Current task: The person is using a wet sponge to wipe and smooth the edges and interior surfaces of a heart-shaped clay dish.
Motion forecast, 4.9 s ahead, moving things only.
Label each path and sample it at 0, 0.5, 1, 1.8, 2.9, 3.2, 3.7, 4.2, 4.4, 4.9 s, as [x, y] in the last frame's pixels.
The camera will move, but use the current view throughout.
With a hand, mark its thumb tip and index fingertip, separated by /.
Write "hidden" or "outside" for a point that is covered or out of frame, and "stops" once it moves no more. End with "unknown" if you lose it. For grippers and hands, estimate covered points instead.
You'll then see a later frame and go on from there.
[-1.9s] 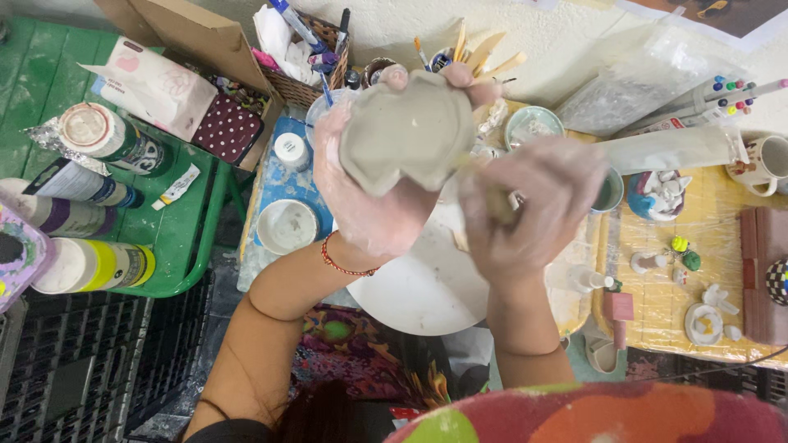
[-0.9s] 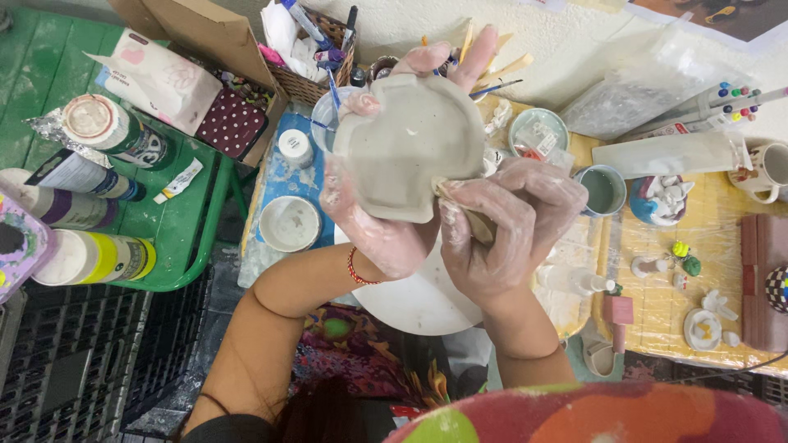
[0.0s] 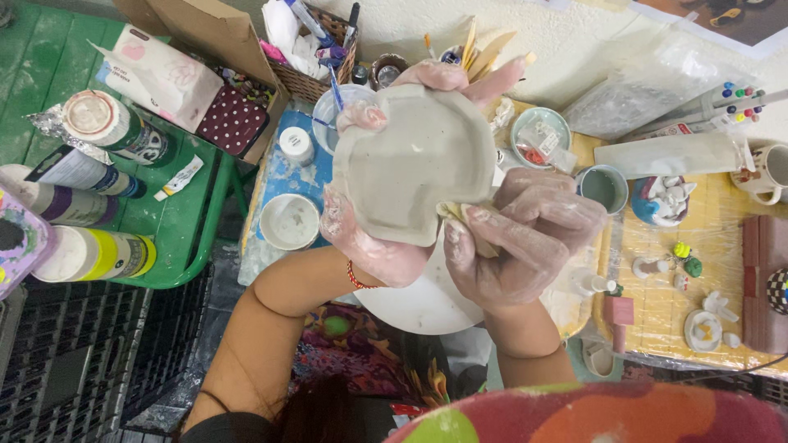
grey heart-shaped clay dish: [414, 161] [419, 142] [416, 148] [436, 154] [443, 151] [457, 156] [467, 100] [463, 105] [463, 107] [467, 114]
clay-stained yellow sponge: [474, 229] [522, 194] [480, 215] [539, 180] [540, 185] [559, 179] [582, 174] [563, 159] stops
left hand: [322, 193]/[388, 139] [326, 165]/[400, 134] [350, 180]/[396, 142] [346, 139]/[421, 147] [392, 94]/[448, 117] [409, 89]/[468, 119] [404, 51]/[475, 22] [409, 39]/[484, 31] [411, 34]/[487, 34] [417, 44]/[488, 38]
right hand: [447, 210]/[482, 214] [509, 161]/[537, 160] [454, 189]/[478, 185] [530, 162]/[556, 157] [536, 168]/[556, 156] [581, 170]/[591, 141] [603, 176]/[604, 123] [539, 152]/[576, 135] [535, 148]/[564, 136] [540, 144]/[566, 137]

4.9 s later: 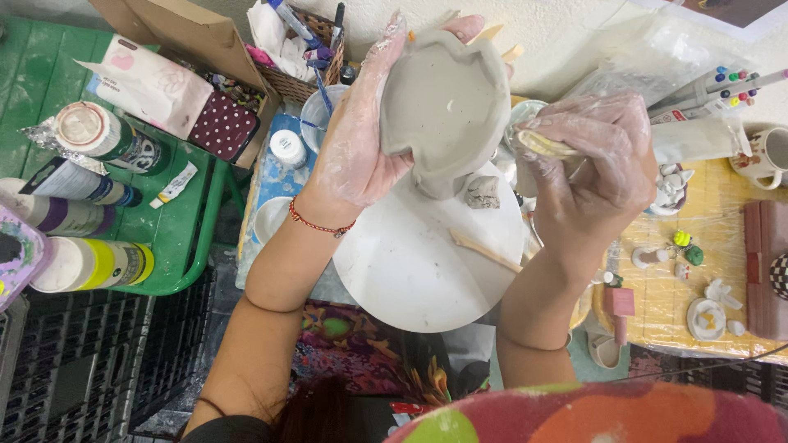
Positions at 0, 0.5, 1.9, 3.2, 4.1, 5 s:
grey heart-shaped clay dish: [445, 106] [451, 110] [453, 121] [453, 130] [456, 136] [462, 173]
clay-stained yellow sponge: [539, 149] [539, 147] [537, 181] [539, 170] stops
left hand: [389, 37]/[461, 28] [394, 34]/[474, 39] [455, 88]/[471, 55] [454, 98]/[460, 59] [460, 112]/[471, 72] [484, 191]/[488, 142]
right hand: [520, 133]/[543, 123] [524, 124]/[541, 117] [523, 168]/[558, 153] [531, 148]/[551, 147] [534, 151]/[552, 144] [545, 153]/[561, 133]

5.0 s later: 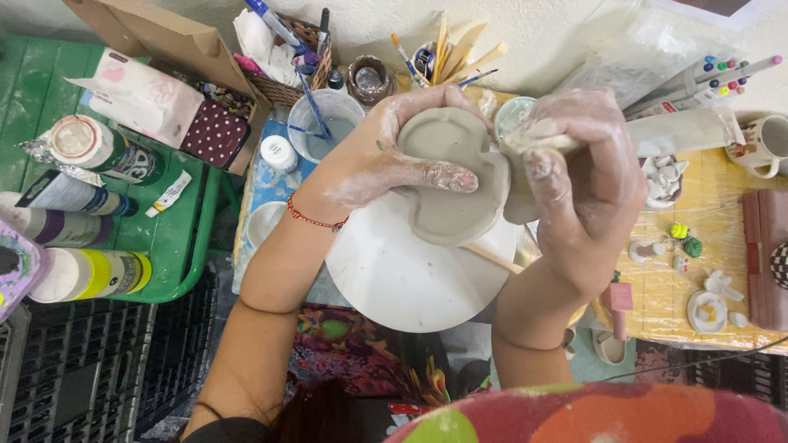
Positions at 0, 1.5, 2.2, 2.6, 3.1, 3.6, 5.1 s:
grey heart-shaped clay dish: [452, 174] [413, 91] [421, 142] [418, 128] [420, 126] [422, 140] [422, 137]
clay-stained yellow sponge: [527, 164] [423, 183] [505, 182] [505, 166] [537, 159] [539, 157] [532, 151]
left hand: [473, 191]/[476, 142] [414, 76]/[416, 43] [442, 151]/[440, 91] [446, 141]/[422, 85] [448, 138]/[422, 87] [446, 156]/[430, 105] [448, 146]/[420, 86]
right hand: [532, 152]/[548, 132] [413, 187]/[432, 184] [479, 177]/[509, 158] [480, 160]/[503, 143] [517, 142]/[533, 129] [509, 159]/[533, 146] [501, 138]/[529, 132]

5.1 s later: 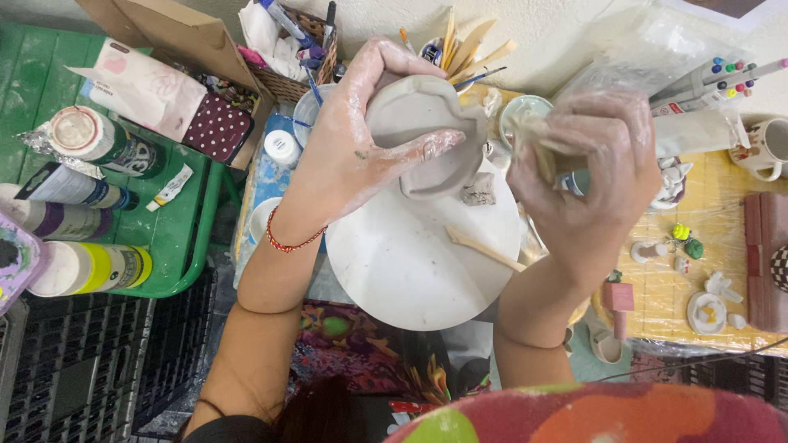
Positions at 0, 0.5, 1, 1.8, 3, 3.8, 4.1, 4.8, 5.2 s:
grey heart-shaped clay dish: [428, 134] [430, 143] [426, 137] [423, 122] [423, 140] [449, 145] [448, 145] [428, 120] [418, 119]
clay-stained yellow sponge: [539, 150] [547, 160] [499, 201] [506, 208] [499, 197] [501, 215] [502, 236] [555, 233] [537, 240]
left hand: [455, 144]/[428, 83] [455, 162]/[433, 102] [457, 149]/[415, 108] [442, 129]/[417, 79] [423, 121]/[451, 92] [460, 141]/[478, 98] [463, 146]/[461, 102] [448, 128]/[425, 86] [441, 129]/[406, 84]
right hand: [508, 136]/[537, 131] [522, 155]/[546, 144] [486, 199]/[499, 179] [493, 205]/[515, 185] [473, 201]/[500, 116] [463, 202]/[508, 145] [472, 248]/[501, 144] [554, 261]/[613, 90] [601, 188]/[548, 112]

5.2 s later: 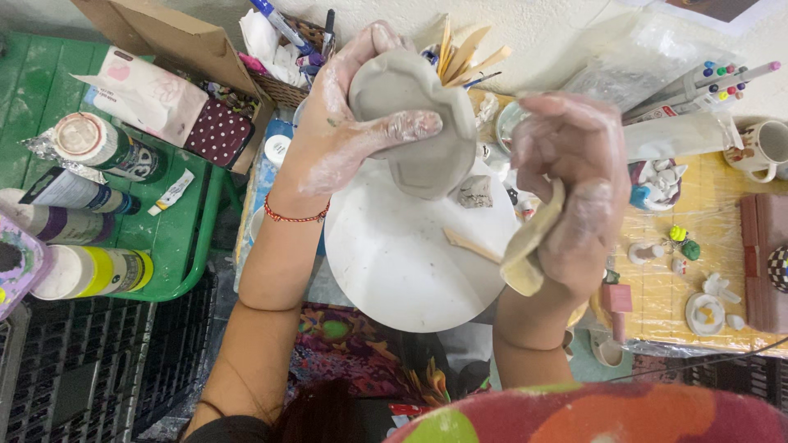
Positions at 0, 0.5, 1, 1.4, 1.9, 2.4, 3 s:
grey heart-shaped clay dish: [415, 122] [430, 139] [434, 153] [445, 151] [457, 151] [461, 166] [467, 164]
clay-stained yellow sponge: [533, 240] [541, 235] [508, 240] [513, 221] [539, 237] [543, 256] [512, 243]
left hand: [438, 132]/[402, 87] [439, 170]/[455, 182] [432, 195]/[451, 206] [452, 193]/[461, 199] [452, 195]/[467, 200] [449, 212]/[479, 209] [447, 200]/[440, 171]
right hand: [594, 189]/[542, 115] [563, 149]/[573, 117] [494, 150]/[534, 111] [509, 154]/[585, 107] [552, 168]/[595, 133] [498, 183]/[522, 124] [516, 154]/[522, 153]

